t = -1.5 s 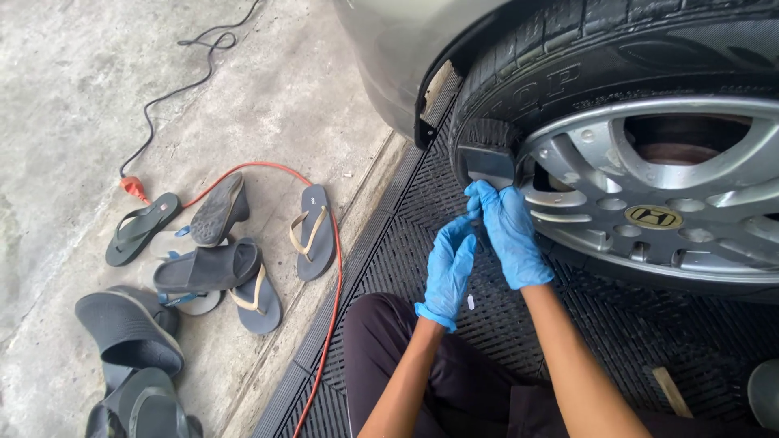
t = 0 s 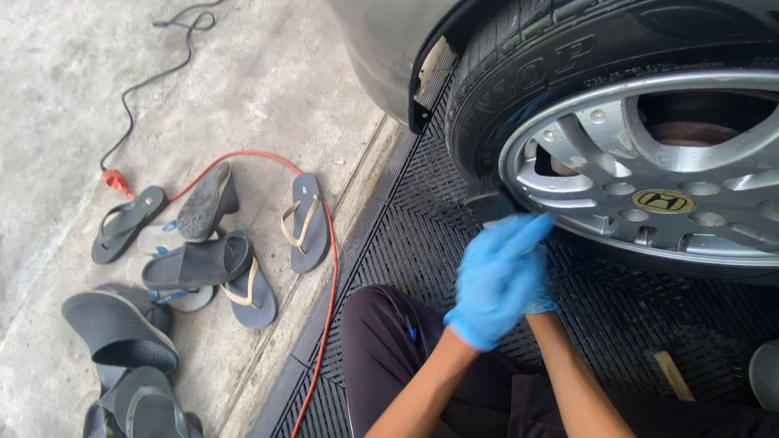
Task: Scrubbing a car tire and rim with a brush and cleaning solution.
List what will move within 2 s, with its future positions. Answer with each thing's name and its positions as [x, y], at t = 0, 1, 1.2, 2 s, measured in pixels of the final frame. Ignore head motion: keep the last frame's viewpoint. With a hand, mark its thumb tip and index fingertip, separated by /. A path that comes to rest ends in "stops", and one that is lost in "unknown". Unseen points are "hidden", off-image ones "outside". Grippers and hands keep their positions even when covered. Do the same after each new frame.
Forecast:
black tire brush: [491, 207] [474, 177] [486, 204] [480, 176]
left hand: [530, 265]/[535, 225] [606, 208]/[615, 147] [600, 199]/[615, 138] [606, 214]/[595, 140]
right hand: [497, 230]/[496, 228] [471, 197]/[479, 198] [484, 217]/[492, 217] [507, 223]/[515, 223]

